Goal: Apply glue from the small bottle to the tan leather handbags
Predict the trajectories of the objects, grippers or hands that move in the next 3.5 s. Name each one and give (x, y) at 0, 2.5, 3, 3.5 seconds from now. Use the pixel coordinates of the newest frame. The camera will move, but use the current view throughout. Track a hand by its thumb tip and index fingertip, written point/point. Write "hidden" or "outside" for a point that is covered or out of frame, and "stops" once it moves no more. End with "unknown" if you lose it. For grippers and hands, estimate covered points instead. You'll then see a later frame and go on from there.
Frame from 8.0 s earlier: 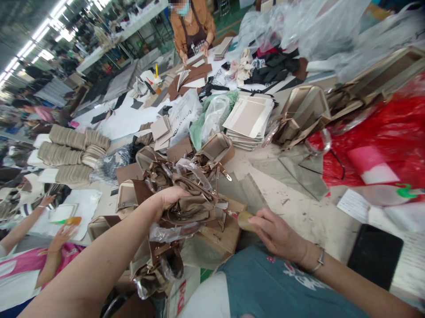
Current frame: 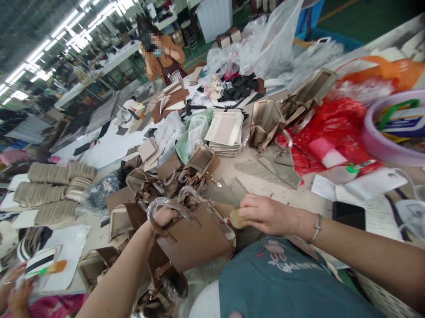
small glue bottle with red nozzle: (238, 218) (246, 221) (240, 206) (248, 218)
right hand: (245, 222)/(239, 220) (255, 224)/(251, 224) (247, 207)/(242, 204) (252, 218)/(248, 217)

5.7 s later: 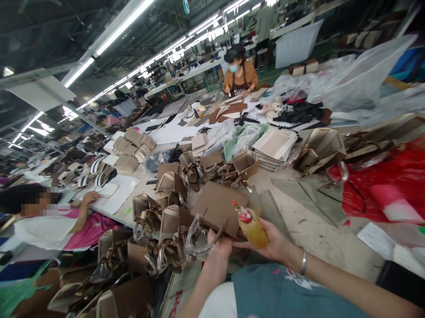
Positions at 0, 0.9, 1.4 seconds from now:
tan leather handbag with plastic-wrapped handles: (219, 215) (230, 221) (229, 222)
left hand: (221, 218)/(226, 210) (221, 229)/(225, 224) (230, 246)/(232, 230)

